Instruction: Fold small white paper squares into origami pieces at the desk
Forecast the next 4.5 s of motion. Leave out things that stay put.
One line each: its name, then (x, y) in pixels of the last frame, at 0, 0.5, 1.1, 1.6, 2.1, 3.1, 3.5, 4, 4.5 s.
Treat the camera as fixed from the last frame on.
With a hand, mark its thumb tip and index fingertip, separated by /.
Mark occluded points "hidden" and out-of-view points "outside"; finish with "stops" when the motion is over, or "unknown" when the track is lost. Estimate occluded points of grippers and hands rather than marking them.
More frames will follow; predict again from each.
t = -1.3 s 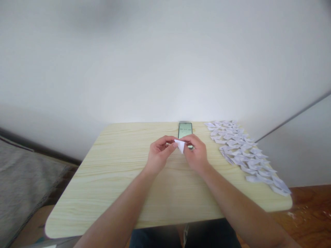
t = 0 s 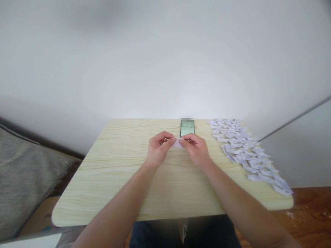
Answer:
small white folded paper: (178, 143) (178, 142) (180, 138) (179, 136) (177, 140) (187, 182) (187, 182) (186, 177) (186, 176)
left hand: (176, 139)/(175, 140) (176, 137)/(174, 137) (177, 137)/(175, 146) (175, 137)/(173, 145) (175, 137)/(175, 140) (182, 183)/(185, 179) (183, 186)/(187, 182) (183, 181)/(182, 180) (182, 178)/(182, 176)
right hand: (180, 140)/(180, 141) (179, 142)/(183, 149) (181, 139)/(183, 144) (179, 141)/(182, 147) (176, 145)/(181, 150) (193, 186)/(189, 181) (193, 187)/(190, 181) (191, 179)/(191, 180) (191, 178)/(192, 179)

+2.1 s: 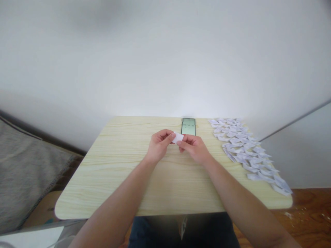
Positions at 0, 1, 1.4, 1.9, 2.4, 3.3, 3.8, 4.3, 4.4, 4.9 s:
small white folded paper: (178, 138) (187, 179) (187, 179) (186, 175) (186, 174) stops
left hand: (176, 134)/(176, 138) (183, 180)/(186, 177) (183, 183)/(187, 179) (183, 178)/(182, 178) (182, 175)/(182, 174) (183, 173)/(181, 175) (182, 173)/(182, 173) (182, 173)/(185, 172) (182, 172)/(185, 171) (180, 172)/(183, 168)
right hand: (177, 142)/(182, 148) (193, 183)/(189, 178) (193, 184)/(190, 179) (191, 177)/(191, 177) (191, 175)/(192, 176) (191, 174)/(194, 176) (192, 174)/(193, 173) (190, 173)/(191, 174) (190, 173)/(192, 175) (188, 171)/(192, 175)

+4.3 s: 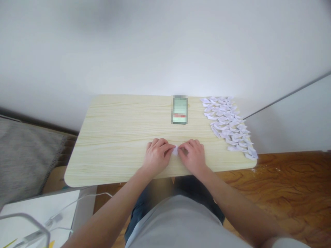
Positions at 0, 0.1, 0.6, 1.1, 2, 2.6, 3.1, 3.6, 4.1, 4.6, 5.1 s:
small white folded paper: (175, 150) (175, 150) (174, 149) (174, 149) (177, 149) (176, 148) (178, 128) (176, 144) stops
left hand: (172, 149)/(175, 148) (172, 149)/(175, 148) (171, 148)/(173, 145) (170, 148)/(174, 146) (171, 149)/(174, 149) (174, 147)/(174, 150) (174, 129)/(175, 128) (170, 146)/(172, 146) (173, 146)/(174, 147) (174, 144)/(173, 144) (174, 143)/(173, 144)
right hand: (180, 149)/(180, 150) (179, 149)/(181, 150) (177, 147)/(181, 150) (177, 148)/(179, 147) (178, 148)/(180, 149) (181, 145)/(181, 148) (180, 132)/(181, 130) (182, 145)/(179, 145) (182, 147)/(180, 147) (181, 143)/(183, 145) (181, 142)/(184, 145)

